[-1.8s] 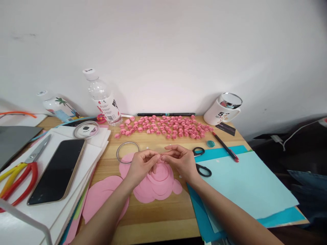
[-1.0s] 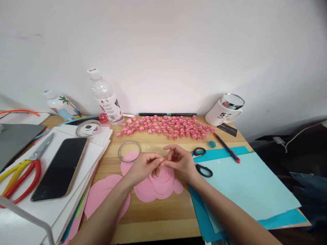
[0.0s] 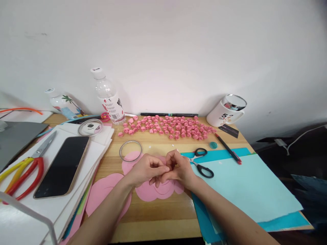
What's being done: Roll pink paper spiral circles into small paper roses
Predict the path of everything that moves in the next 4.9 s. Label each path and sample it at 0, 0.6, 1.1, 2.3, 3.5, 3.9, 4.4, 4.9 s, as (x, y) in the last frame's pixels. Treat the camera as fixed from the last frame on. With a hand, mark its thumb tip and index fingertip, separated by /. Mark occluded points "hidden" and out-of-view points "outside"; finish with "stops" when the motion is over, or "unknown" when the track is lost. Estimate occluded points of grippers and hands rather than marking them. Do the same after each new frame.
pink paper spiral strip: (166, 173) (164, 170) (164, 164) (162, 163) stops
left hand: (170, 168)/(163, 181) (165, 157)/(165, 166) (165, 154)/(166, 158) (162, 152)/(162, 161) stops
right hand: (158, 182)/(168, 164) (167, 156)/(163, 154) (170, 151)/(168, 150) (168, 153)/(167, 151) (170, 151)/(169, 149) (169, 152)/(171, 152) (170, 150)/(168, 147) (170, 151)/(173, 151)

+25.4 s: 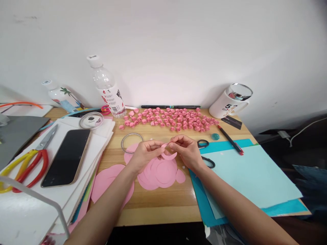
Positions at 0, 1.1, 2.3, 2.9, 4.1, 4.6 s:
left hand: (166, 150)/(168, 148) (167, 150)/(168, 148) (167, 149)/(165, 149) (164, 146)/(163, 146) (162, 143)/(161, 147) (165, 145)/(163, 148)
right hand: (171, 145)/(173, 143) (169, 148)/(172, 146) (164, 155)/(167, 150) (170, 144)/(172, 138) (166, 150)/(165, 153) (167, 151)/(163, 151)

